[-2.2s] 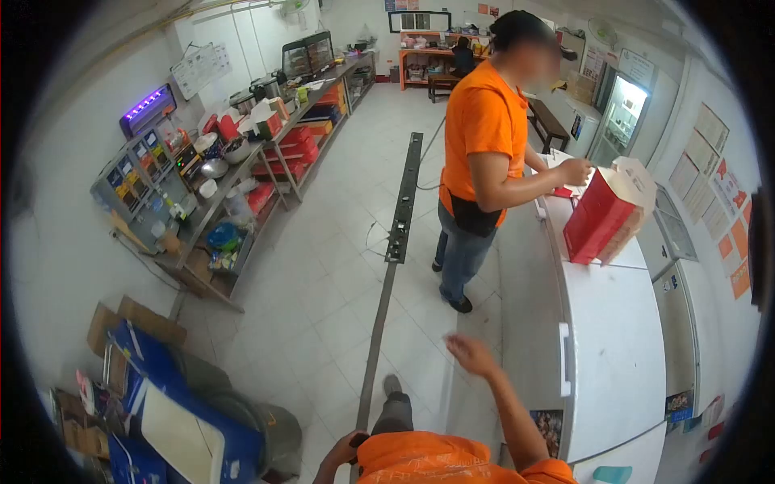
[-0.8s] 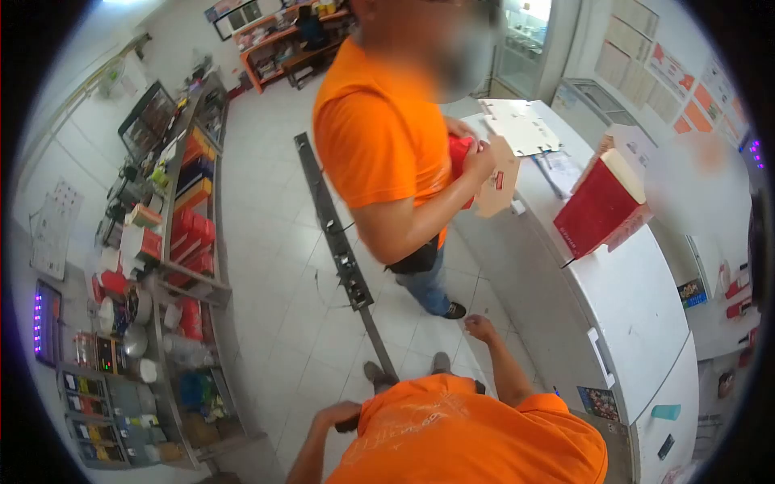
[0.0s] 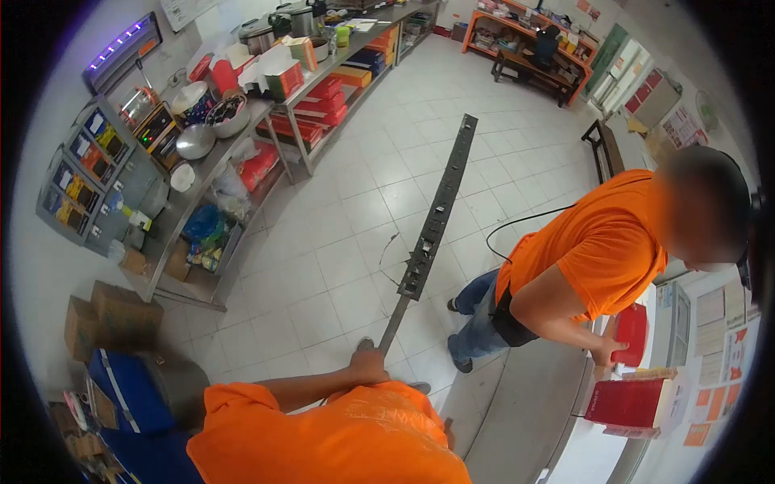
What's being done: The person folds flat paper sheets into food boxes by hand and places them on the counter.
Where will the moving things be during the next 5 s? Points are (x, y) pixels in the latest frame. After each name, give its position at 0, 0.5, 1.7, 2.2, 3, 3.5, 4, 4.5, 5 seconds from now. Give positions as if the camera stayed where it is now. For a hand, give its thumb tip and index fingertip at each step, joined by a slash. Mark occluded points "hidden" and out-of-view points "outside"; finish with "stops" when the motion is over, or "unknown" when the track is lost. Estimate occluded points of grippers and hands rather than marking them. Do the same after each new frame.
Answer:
red and white paper food box: (633, 300) (633, 300) (633, 300) (633, 300) (633, 300) (633, 300) (631, 299) (660, 211) (658, 200)
left hand: (386, 375)/(376, 368) (383, 391)/(390, 391) (376, 350)/(383, 347) (373, 290)/(377, 282) (399, 219)/(398, 223) (483, 173)/(481, 176) (555, 182)/(553, 184) (654, 191)/(652, 203) (658, 199)/(656, 202)
right hand: (443, 421)/(442, 418) (453, 413)/(453, 408) (598, 389)/(555, 370) (550, 178)/(545, 183) (526, 203)/(522, 203) (560, 220)/(555, 222) (620, 297)/(612, 302) (641, 219)/(645, 218) (653, 206)/(661, 208)

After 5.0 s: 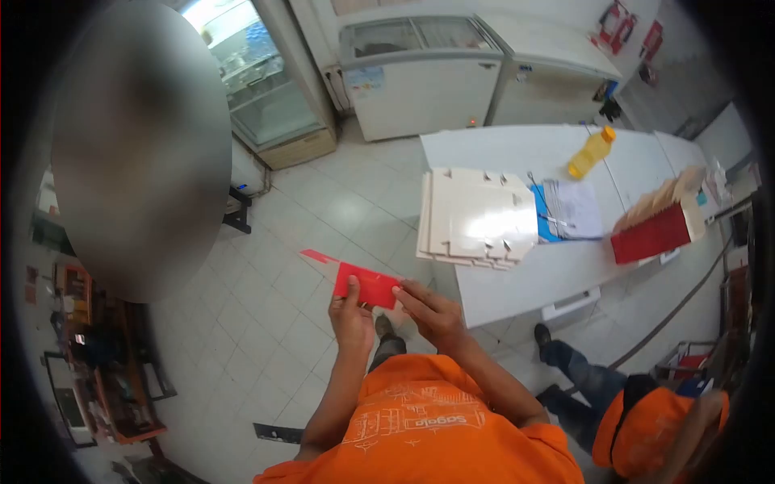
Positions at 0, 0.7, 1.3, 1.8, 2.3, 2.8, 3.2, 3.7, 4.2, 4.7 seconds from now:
red and white paper food box: (363, 286) (289, 206) (328, 335) (316, 324) (357, 312) (410, 359) (418, 373) (358, 308) (349, 276) (371, 319)
left hand: (349, 277)/(354, 272) (337, 249)/(354, 255) (341, 307)/(349, 301) (331, 288)/(334, 266) (354, 324)/(363, 318) (407, 345)/(416, 352) (419, 360)/(423, 360) (380, 315)/(393, 308) (365, 295)/(388, 294) (331, 306)/(370, 284)
right hand: (402, 310)/(401, 283) (342, 255)/(346, 232) (342, 318)/(347, 311) (332, 325)/(334, 291) (398, 289)/(405, 270) (416, 351)/(406, 340) (407, 348)/(400, 343) (402, 325)/(397, 313) (370, 294)/(373, 281) (367, 300)/(352, 265)

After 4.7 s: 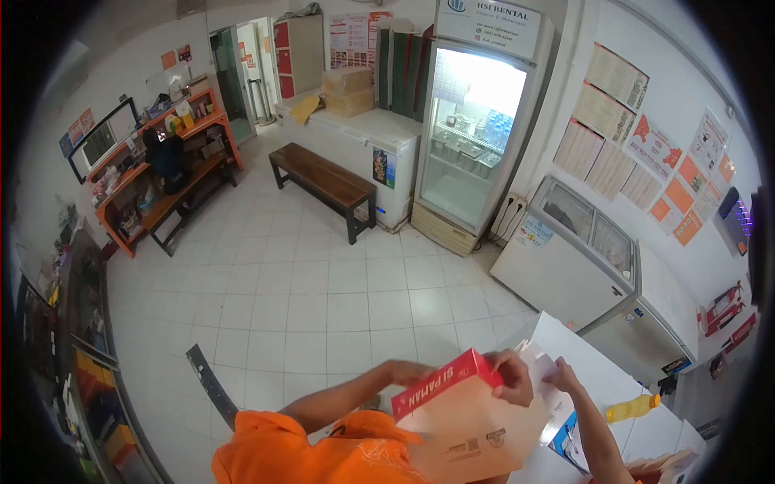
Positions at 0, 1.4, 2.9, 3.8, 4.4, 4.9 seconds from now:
red and white paper food box: (460, 405) (474, 478) (551, 455) stops
red and white paper food box: hidden (536, 397) (569, 374) (524, 393) (504, 374) (501, 372)
left hand: (428, 372)/(453, 381) (471, 430)/(488, 417) (568, 372)/(567, 367) (533, 403)/(533, 397) (493, 372)/(493, 365) (508, 379)/(509, 380)
right hand: (492, 395)/(494, 367) (453, 483)/(456, 483) (540, 448)/(556, 448) (521, 422)/(522, 411) (469, 429)/(503, 399) (502, 411)/(517, 401)

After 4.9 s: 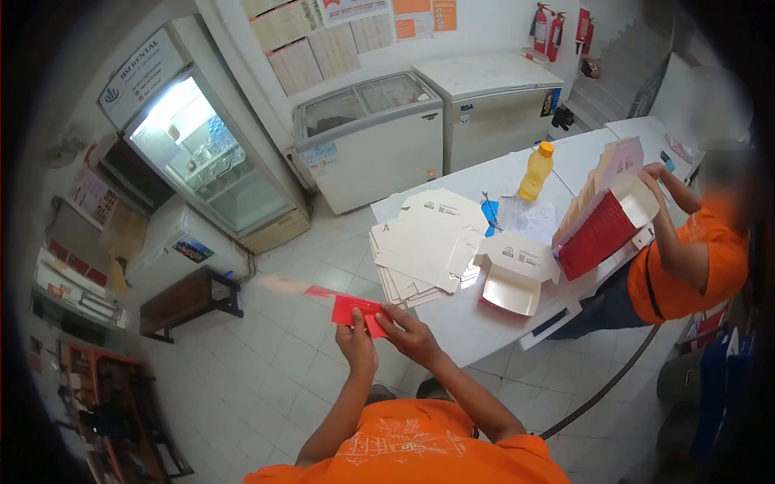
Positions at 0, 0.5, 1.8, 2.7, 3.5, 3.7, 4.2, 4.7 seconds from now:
red and white paper food box: (345, 309) (308, 325) (339, 430) (390, 461) outside outside (428, 448) (427, 426)
left hand: (353, 308)/(359, 306) (332, 358)/(346, 353) (285, 413)/(307, 390) (368, 470)/(373, 461) (476, 473)/(479, 473) (474, 478)/(474, 477) (422, 458)/(428, 444) (412, 429)/(427, 421)
right hand: (386, 331)/(379, 314) (338, 367)/(342, 348) (362, 438)/(373, 425) (388, 453)/(394, 448) (486, 474)/(482, 463) (483, 478)/(484, 472) (452, 469)/(451, 469) (439, 450)/(439, 443)

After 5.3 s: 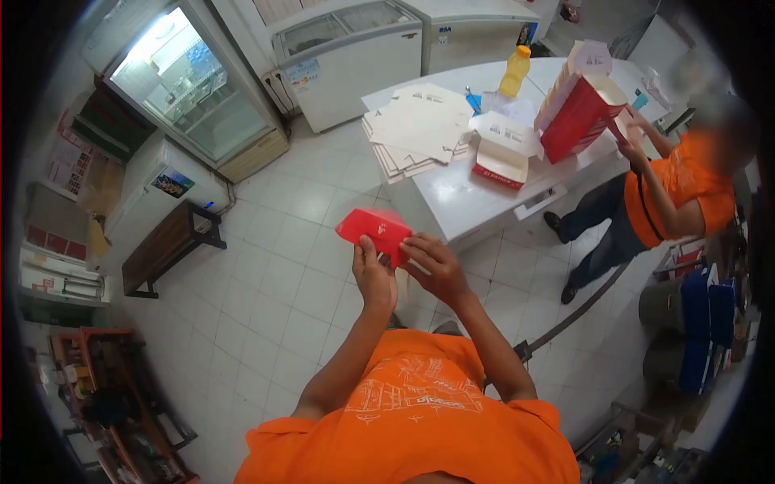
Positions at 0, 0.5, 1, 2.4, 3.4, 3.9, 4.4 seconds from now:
red and white paper food box: (501, 156) (501, 156) (501, 156) (501, 156) (489, 165) (455, 178) (466, 174)
red and white paper food box: (378, 236) (358, 232) (435, 306) (451, 200) (532, 165) (496, 162) (497, 157)
left hand: (362, 236)/(372, 228) (374, 240)/(390, 240) (396, 298)/(424, 270) (409, 186)/(422, 189) (481, 186)/(487, 179) (493, 211)/(494, 203) (496, 203)/(497, 199)
right hand: (407, 265)/(403, 246) (397, 252)/(397, 236) (435, 264)/(432, 236) (498, 197)/(491, 192) (539, 179)/(539, 167) (519, 166)/(518, 159) (511, 157)/(510, 154)

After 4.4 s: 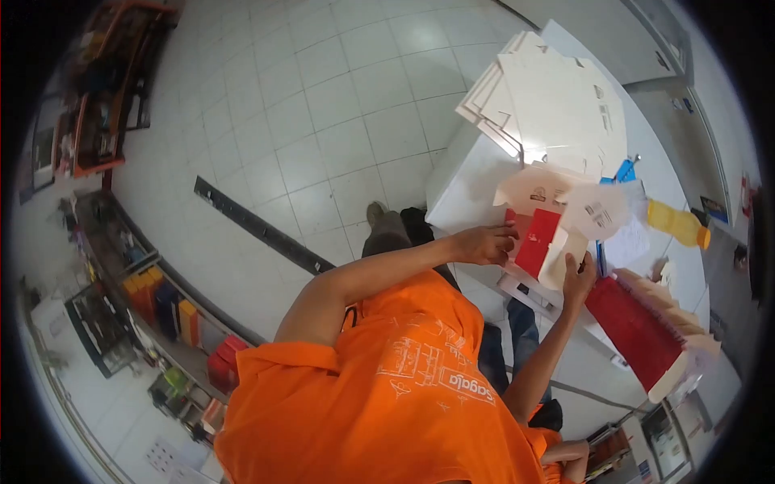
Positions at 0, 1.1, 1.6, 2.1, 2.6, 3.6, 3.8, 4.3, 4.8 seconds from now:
red and white paper food box: (528, 200) (537, 177) (536, 181) (538, 177) (556, 166) (504, 219) (499, 233) (528, 238) (528, 238)
red and white paper food box: (563, 240) (559, 220) (565, 213) (564, 227) (559, 229) (544, 234) (539, 249) (567, 260) (567, 260)
red and white paper box sheet: (561, 109) (561, 109) (561, 109) (561, 109) (561, 109) (561, 109) (561, 109) (608, 92) (545, 165)
left hand: (500, 263)/(505, 262) (503, 235)/(502, 224) (502, 237)/(505, 230) (510, 241)/(525, 209) (511, 253)/(528, 213) (512, 146)/(532, 129) (526, 147)/(543, 141) (594, 96)/(597, 92) (484, 306)/(518, 241)
right hand: (570, 256)/(575, 252) (569, 256)/(578, 251) (507, 241)/(517, 233) (526, 221)/(532, 225) (519, 219)/(523, 217) (542, 279)/(549, 278) (540, 290)/(540, 289) (562, 302)/(566, 304) (506, 252)/(516, 225)

